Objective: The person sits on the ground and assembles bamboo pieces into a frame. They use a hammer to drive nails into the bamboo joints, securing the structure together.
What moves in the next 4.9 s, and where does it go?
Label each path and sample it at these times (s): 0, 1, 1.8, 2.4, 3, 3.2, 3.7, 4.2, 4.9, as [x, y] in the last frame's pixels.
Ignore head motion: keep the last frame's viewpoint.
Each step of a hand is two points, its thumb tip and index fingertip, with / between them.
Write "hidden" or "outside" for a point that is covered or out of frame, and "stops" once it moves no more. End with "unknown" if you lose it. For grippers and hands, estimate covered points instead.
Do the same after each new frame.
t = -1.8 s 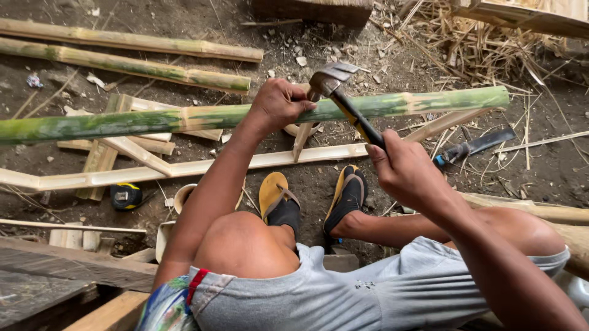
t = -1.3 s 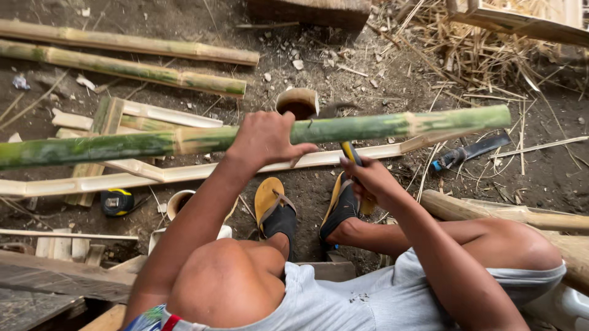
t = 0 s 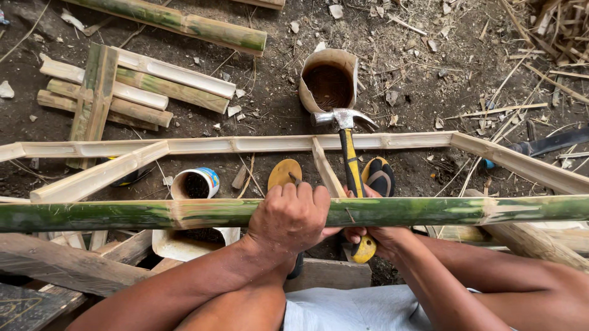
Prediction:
claw hammer with yellow and black handle: [351, 165] [369, 189] [407, 203] [482, 202] [469, 198] [532, 170] [521, 198] [434, 136] [428, 144]
bamboo frame with long green rail: [294, 212] [283, 169] [247, 144] [243, 148] [251, 141] [249, 143] [249, 144] [288, 149] [288, 149]
left hand: [345, 219]/[309, 210] [351, 190]/[308, 166] [344, 173]/[296, 145] [346, 172]/[300, 138] [345, 167]/[304, 141] [349, 171]/[301, 141] [345, 174]/[296, 147] [296, 213]/[294, 208] [321, 99]/[321, 101]
right hand: [349, 197]/[344, 195] [363, 198]/[361, 205] [431, 280]/[444, 269] [489, 297]/[485, 295] [454, 269]/[445, 249] [515, 277]/[501, 265] [476, 286]/[472, 260] [441, 187]/[449, 197] [432, 191]/[443, 203]

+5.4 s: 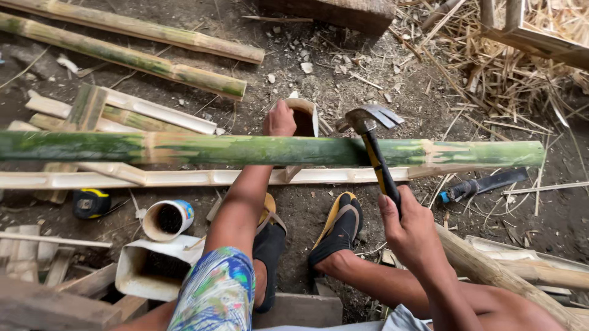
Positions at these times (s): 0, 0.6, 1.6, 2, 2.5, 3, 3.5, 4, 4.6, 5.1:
claw hammer with yellow and black handle: [377, 158] [386, 152] [382, 172] [402, 189] [475, 191] [566, 197] [458, 172] [364, 174] [395, 162] [387, 187]
bamboo frame with long green rail: [267, 151] [267, 151] [244, 153] [241, 150] [238, 149] [235, 146] [236, 141] [229, 143] [228, 146] [235, 138]
left hand: [290, 111]/[286, 111] [321, 191]/[325, 191] [329, 144]/[326, 133] [330, 142]/[326, 135] [328, 147]/[325, 142] [329, 146]/[324, 140] [311, 168]/[310, 130] [311, 164]/[310, 125] [316, 171]/[310, 133] [222, 140]/[217, 131]
right hand: [382, 197]/[388, 205] [391, 191]/[399, 197] [390, 220]/[389, 228] [410, 257]/[395, 252] [471, 302]/[445, 293] [466, 297]/[444, 284] [433, 245]/[411, 246] [398, 217]/[399, 226] [415, 225]/[409, 234] [397, 239]/[391, 249]

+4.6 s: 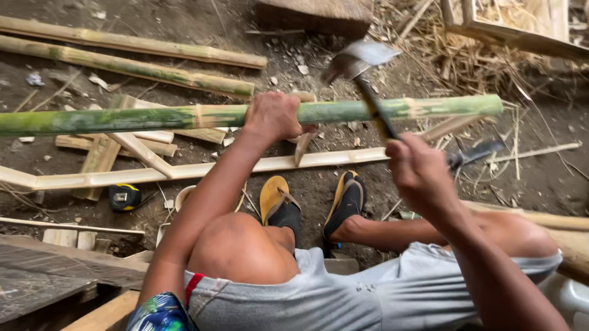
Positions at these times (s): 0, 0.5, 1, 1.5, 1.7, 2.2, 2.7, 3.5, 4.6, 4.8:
claw hammer with yellow and black handle: [372, 99] [372, 132] [372, 111] [381, 121] [378, 117] [325, 62] [328, 56] [340, 61] [330, 57] [324, 54]
bamboo frame with long green rail: [247, 115] [249, 114] [307, 123] [317, 111] [335, 98] [327, 110] [308, 105] [310, 104] [305, 101] [298, 100]
left hand: [316, 132]/[308, 104] [238, 118]/[234, 111] [325, 127]/[318, 107] [249, 119]/[231, 111] [291, 110]/[282, 100] [301, 132]/[288, 113] [288, 114]/[288, 115] [308, 128]/[307, 125] [306, 118]/[301, 118] [279, 129]/[277, 113]
right hand: [393, 142]/[391, 154] [386, 170]/[384, 182] [377, 150]/[373, 164] [378, 152]/[376, 166] [377, 148]/[380, 154] [330, 107]/[347, 102] [329, 101]/[337, 91] [339, 101]/[344, 86] [330, 95]/[335, 88] [327, 94]/[337, 91]

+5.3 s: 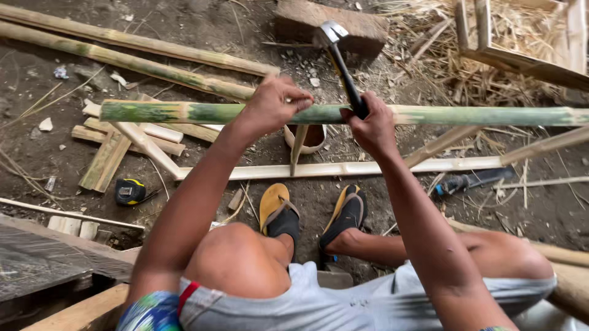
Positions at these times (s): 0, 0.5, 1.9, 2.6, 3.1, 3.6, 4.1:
claw hammer with yellow and black handle: [343, 72] [353, 111] [366, 106] [314, 113] [320, 115] stops
bamboo frame with long green rail: [345, 114] [362, 109] [349, 116] [340, 144] [321, 157] stops
left hand: [306, 103]/[310, 97] [315, 97]/[313, 93] [311, 108]/[309, 106] [308, 159]/[301, 137] [309, 166]/[300, 134] [309, 168]/[302, 140] [308, 170]/[302, 139]
right hand: [345, 110]/[358, 113] [362, 158]/[360, 163] [363, 154]/[363, 169] [306, 167]/[310, 148] [302, 162]/[309, 143] [302, 165]/[310, 142] [302, 170]/[311, 145]

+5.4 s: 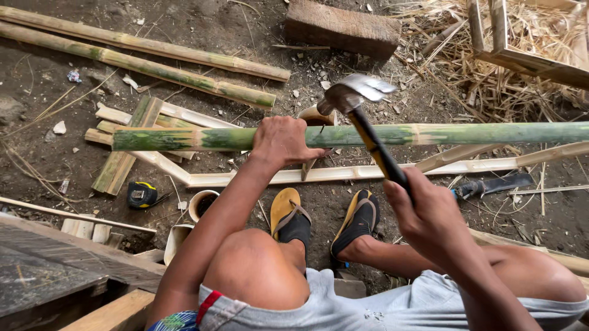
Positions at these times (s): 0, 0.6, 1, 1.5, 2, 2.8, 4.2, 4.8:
claw hammer with yellow and black handle: [366, 133] [358, 129] [363, 126] [401, 107] [414, 101] [382, 136] [382, 145] [382, 137]
bamboo frame with long green rail: [359, 135] [355, 128] [353, 124] [360, 134] [355, 133] [352, 142] [352, 142] [359, 121]
left hand: [326, 156]/[294, 140] [323, 153]/[294, 138] [322, 148]/[293, 133] [321, 153]/[293, 137] [326, 154]/[292, 138] [320, 113]/[322, 110] [323, 104]/[327, 96] [320, 105]/[322, 103]
right hand: [387, 184]/[391, 187] [380, 170]/[388, 181] [383, 170]/[389, 183] [420, 163]/[415, 177] [402, 170]/[398, 180] [389, 170]/[389, 183] [379, 173]/[375, 184] [387, 163]/[384, 178]

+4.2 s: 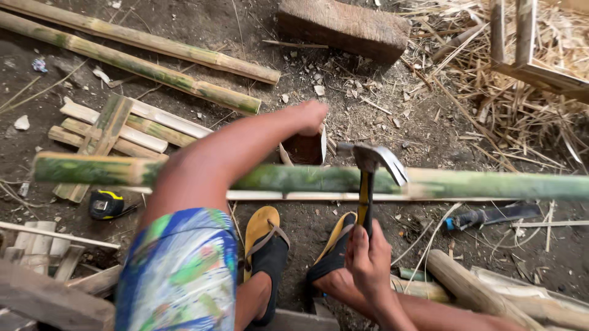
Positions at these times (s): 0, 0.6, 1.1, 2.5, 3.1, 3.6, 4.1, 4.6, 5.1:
claw hammer with yellow and black handle: [366, 193] [364, 186] [365, 192] [547, 249] [362, 189] [344, 179] [354, 221] [341, 246] [341, 246]
bamboo frame with long green rail: [336, 179] [344, 160] [359, 152] [359, 152] [358, 157] [358, 144] [348, 148] [350, 164] [386, 183]
small metal nail: hidden [284, 154] [306, 152] [304, 168] [304, 168] hidden hidden hidden hidden
left hand: [311, 127]/[316, 117] [292, 149]/[296, 144] [310, 152]/[309, 145] [298, 188]/[274, 156] [305, 184]/[276, 162] [303, 182]/[277, 159] [301, 180]/[271, 158] [238, 143]/[218, 152] [93, 202]/[89, 216]
right hand: [358, 227]/[354, 238] [367, 220]/[363, 235] [367, 259]/[360, 266] outside/[453, 324] [375, 238]/[378, 245] [361, 226]/[369, 230] [365, 252]/[371, 254] [396, 195]/[387, 189] outside/[558, 182]

